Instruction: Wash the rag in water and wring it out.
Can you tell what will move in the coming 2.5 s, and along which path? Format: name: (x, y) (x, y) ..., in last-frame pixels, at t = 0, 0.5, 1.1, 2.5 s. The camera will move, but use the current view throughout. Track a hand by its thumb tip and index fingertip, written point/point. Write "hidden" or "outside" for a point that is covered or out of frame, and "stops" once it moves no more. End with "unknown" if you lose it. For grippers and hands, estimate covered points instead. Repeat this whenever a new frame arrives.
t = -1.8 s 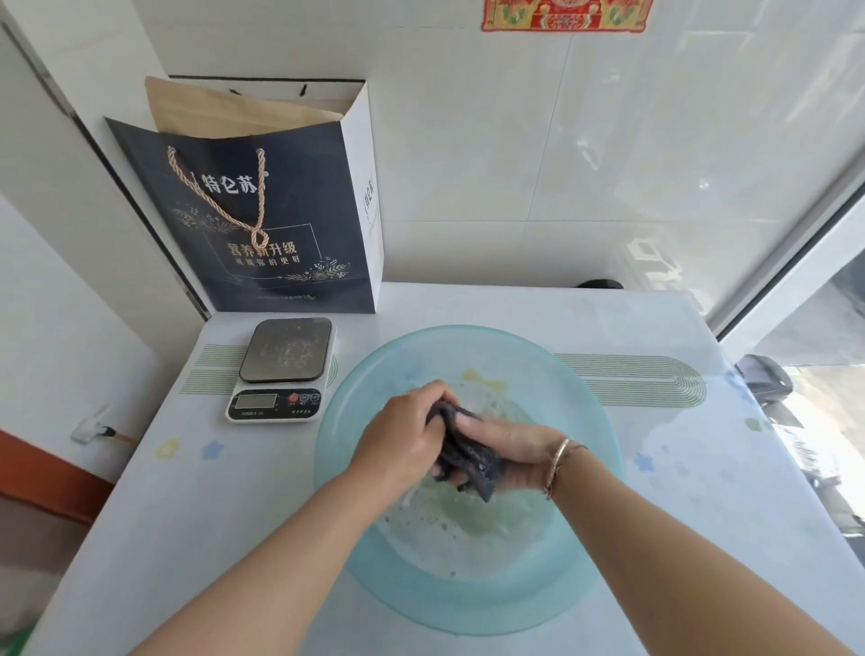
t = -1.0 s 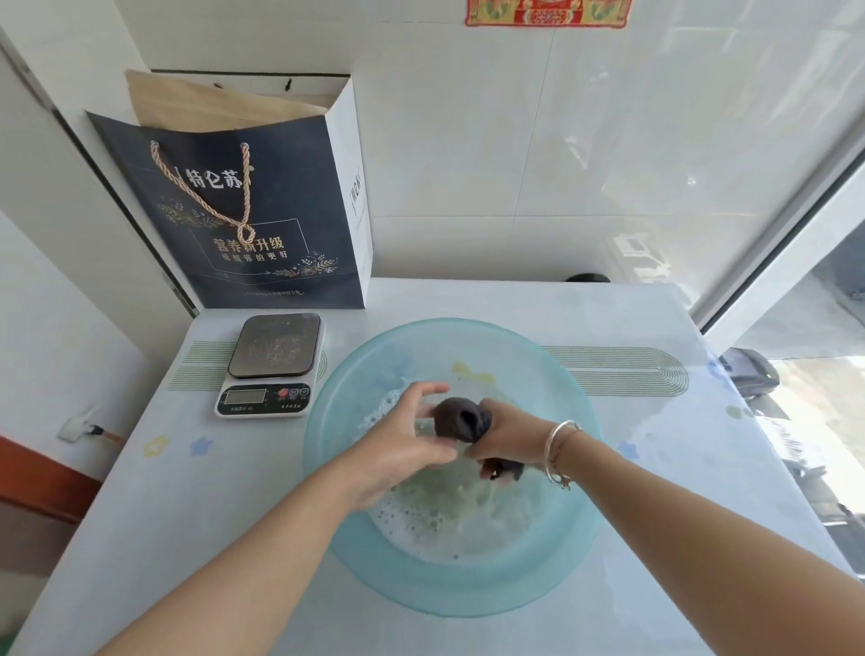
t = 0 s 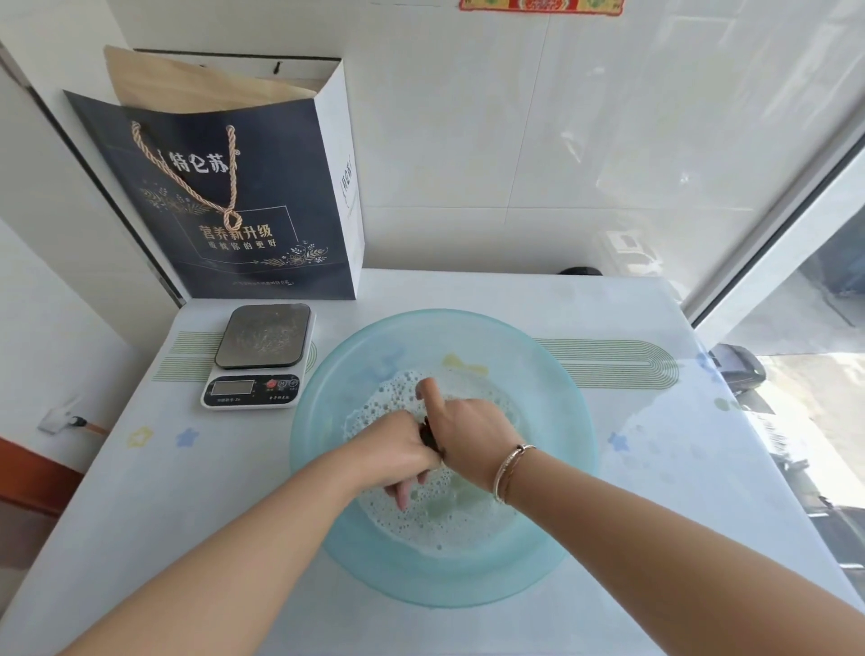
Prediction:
dark gray rag: (428, 436) (437, 427) (459, 437) (459, 382)
left hand: (426, 466)/(430, 476) (420, 438)/(433, 418) (470, 460)/(468, 432) (478, 418)/(449, 375)
right hand: (436, 420)/(420, 388) (476, 457)/(445, 444) (469, 486)/(424, 446) (470, 407)/(444, 355)

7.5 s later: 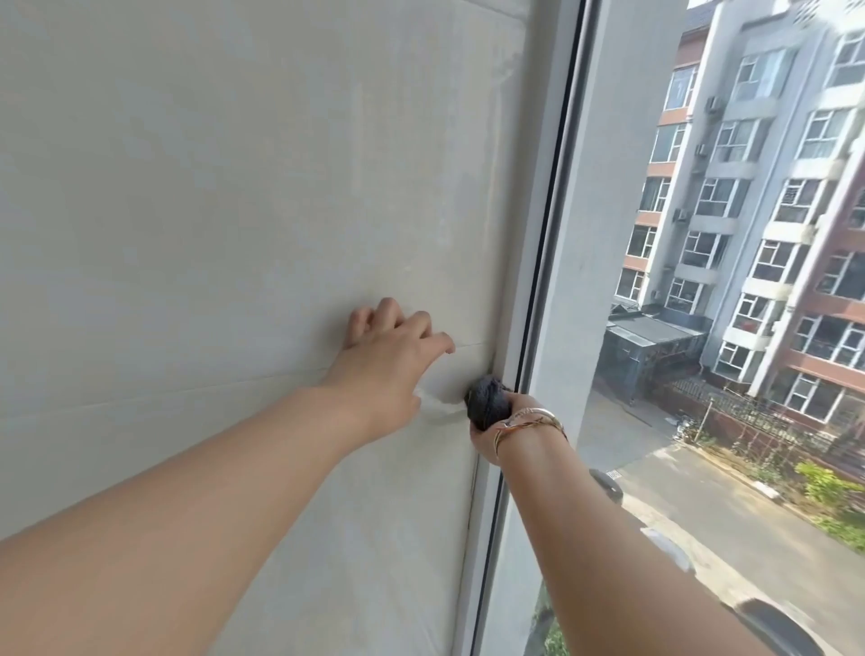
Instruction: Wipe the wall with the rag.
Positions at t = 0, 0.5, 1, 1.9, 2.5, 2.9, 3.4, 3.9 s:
dark gray rag: (488, 403) (502, 338) (506, 272) (502, 191) (533, 49) (535, 45) (538, 40) outside
left hand: (418, 380)/(457, 337) (379, 369)/(457, 327) (374, 343)/(449, 312) (387, 300)/(456, 195) (423, 250)/(475, 143) (439, 150)/outside (436, 139)/outside (416, 27)/outside
right hand: (490, 392)/(479, 381) (510, 331)/(500, 332) (520, 260)/(513, 269) (511, 166)/(496, 186) outside/(519, 16) (536, 42)/(512, 67) outside/(525, 28) outside

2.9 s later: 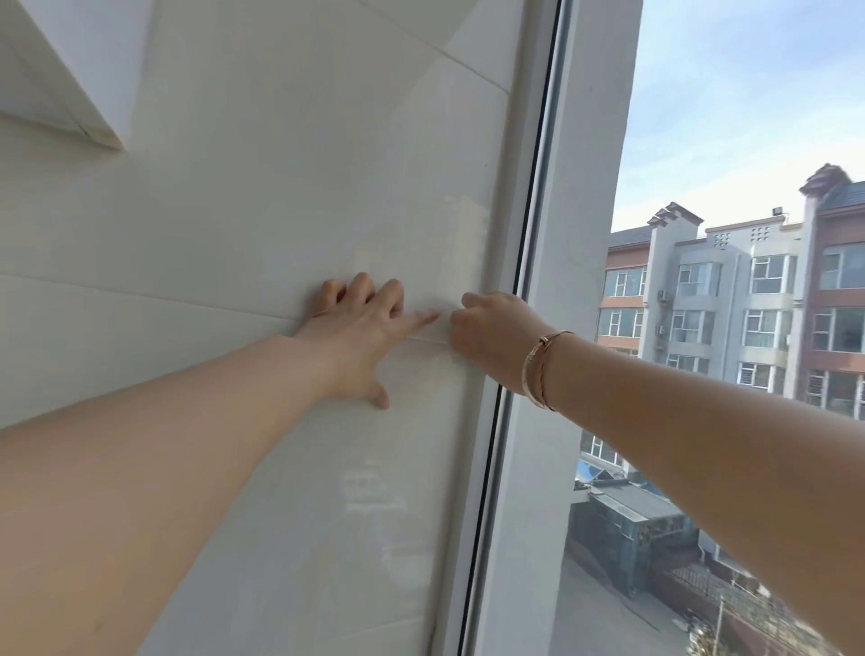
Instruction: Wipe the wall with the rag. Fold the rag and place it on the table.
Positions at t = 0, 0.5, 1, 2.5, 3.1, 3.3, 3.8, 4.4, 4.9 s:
dark gray rag: (482, 328) (484, 324) (501, 167) (518, 220) (494, 208) (505, 277) (408, 473) hidden hidden
left hand: (399, 398)/(445, 297) (398, 387)/(451, 282) (390, 308)/(455, 201) (391, 281)/(449, 165) (389, 286)/(446, 173) (376, 285)/(420, 190) (233, 396)/(309, 365) unknown
right hand: (481, 329)/(464, 339) (490, 298)/(474, 316) (520, 143)/(499, 156) (537, 277)/(508, 268) (520, 187)/(494, 196) (525, 330)/(492, 321) (440, 470)/(401, 466) unknown

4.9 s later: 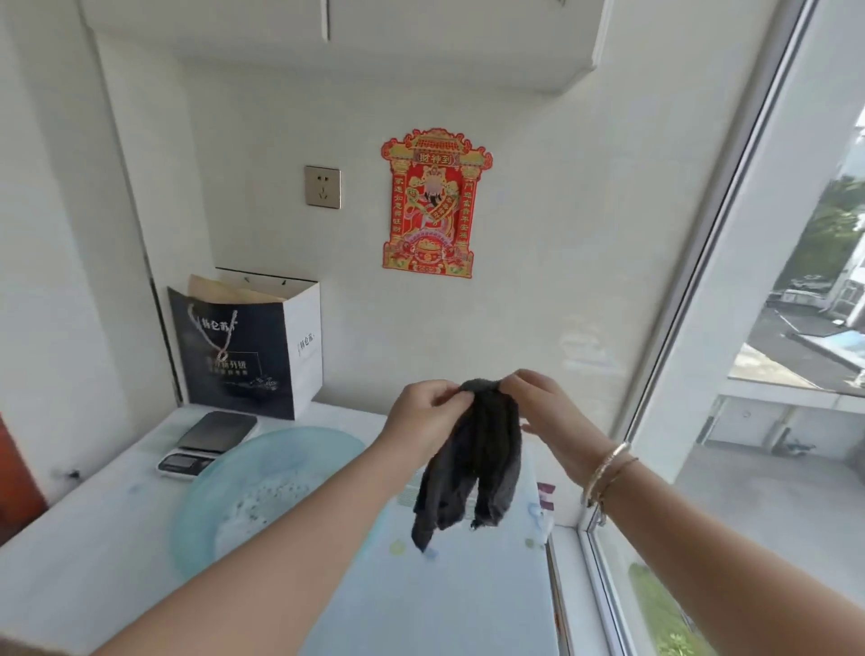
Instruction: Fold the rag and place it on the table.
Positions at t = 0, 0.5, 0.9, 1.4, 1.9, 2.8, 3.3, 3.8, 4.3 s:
dark gray rag: (473, 457) (433, 472) (470, 512) (487, 482) (468, 503) (446, 563) (441, 598) (439, 588) (418, 563)
left hand: (470, 393)/(478, 402) (437, 417)/(424, 438) (462, 451)/(447, 471) (449, 543)/(453, 519) (449, 482)/(449, 484) (409, 606)/(429, 581) (413, 603)/(408, 598) (415, 595)/(396, 601) (400, 590)/(401, 595)
right hand: (499, 384)/(498, 396) (478, 420)/(482, 437) (472, 447)/(471, 456) (506, 426)/(519, 449) (504, 467)/(499, 443) (494, 613)/(477, 578) (475, 613)/(477, 613) (466, 608)/(478, 611) (453, 521)/(445, 502)

